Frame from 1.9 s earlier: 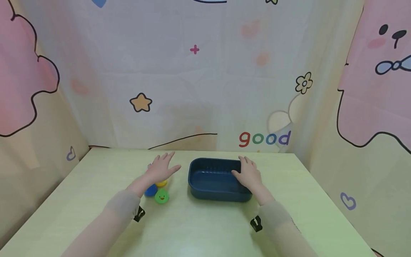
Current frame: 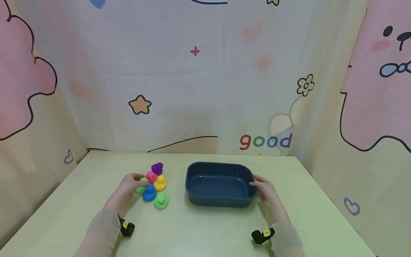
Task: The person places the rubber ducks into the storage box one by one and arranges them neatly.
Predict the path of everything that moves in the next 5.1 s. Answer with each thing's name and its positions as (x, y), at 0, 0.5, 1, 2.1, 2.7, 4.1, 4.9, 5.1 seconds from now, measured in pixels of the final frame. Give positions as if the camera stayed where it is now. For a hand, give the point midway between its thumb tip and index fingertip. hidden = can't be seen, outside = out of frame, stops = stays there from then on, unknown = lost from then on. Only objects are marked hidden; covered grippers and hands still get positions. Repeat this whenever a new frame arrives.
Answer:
green rubber duck: (142, 186) (142, 185) (141, 184) (156, 173) (168, 171) (224, 169) (235, 177) (235, 179)
left hand: (152, 176) (152, 179) (152, 180) (164, 167) (176, 167) (227, 165) (237, 173) (238, 176)

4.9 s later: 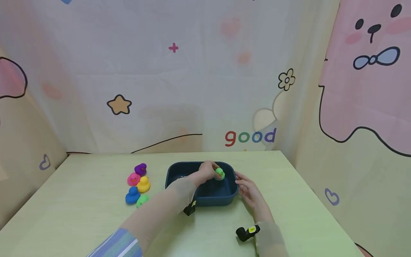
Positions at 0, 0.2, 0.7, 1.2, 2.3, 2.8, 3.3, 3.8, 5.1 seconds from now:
left hand: (222, 171) (223, 173) (221, 176) (208, 169) (146, 170) (143, 184) (141, 188) (136, 184) (137, 188)

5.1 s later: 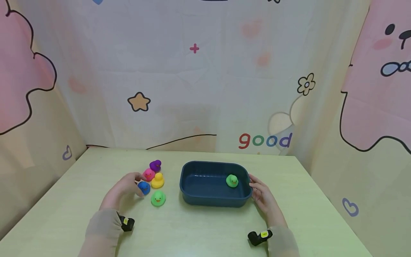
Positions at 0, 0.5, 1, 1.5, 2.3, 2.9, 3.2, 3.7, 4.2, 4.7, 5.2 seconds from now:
blue rubber duck: (144, 188) (144, 187) (144, 180) (146, 171) (165, 167) (204, 166) (215, 168) (219, 174) (219, 178) stops
left hand: (151, 184) (152, 185) (152, 178) (154, 169) (171, 164) (208, 162) (218, 165) (222, 172) (221, 175) (221, 177) (218, 176)

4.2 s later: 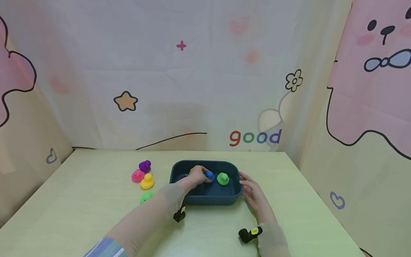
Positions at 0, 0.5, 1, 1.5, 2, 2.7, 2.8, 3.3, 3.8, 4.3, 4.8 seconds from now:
left hand: (212, 174) (212, 175) (209, 175) (201, 174) (176, 157) (144, 161) (143, 163) (145, 170) stops

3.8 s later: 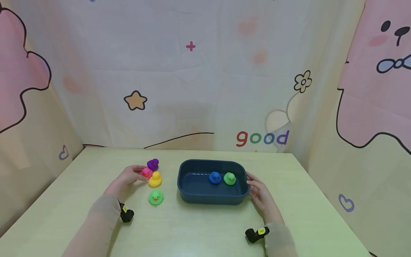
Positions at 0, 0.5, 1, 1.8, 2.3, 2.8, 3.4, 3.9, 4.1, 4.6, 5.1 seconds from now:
pink rubber duck: (146, 173) (147, 172) (145, 173) (139, 166) (146, 162) (159, 160) (177, 156) (196, 160) (200, 165) (202, 171) (202, 176)
left hand: (154, 171) (154, 170) (153, 169) (149, 163) (155, 159) (166, 157) (183, 153) (202, 158) (205, 162) (206, 170) (205, 174)

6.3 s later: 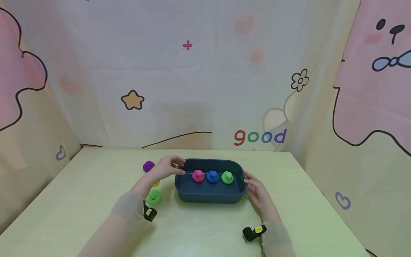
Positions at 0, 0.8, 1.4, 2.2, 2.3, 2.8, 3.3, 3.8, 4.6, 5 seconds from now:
green rubber duck: (153, 196) (153, 196) (153, 196) (157, 195) (156, 193) (154, 186) (155, 179) (158, 174) (183, 164) (204, 167)
left hand: (189, 164) (165, 179) (159, 192) (164, 192) (163, 190) (162, 182) (162, 176) (165, 170) (188, 160) (208, 163)

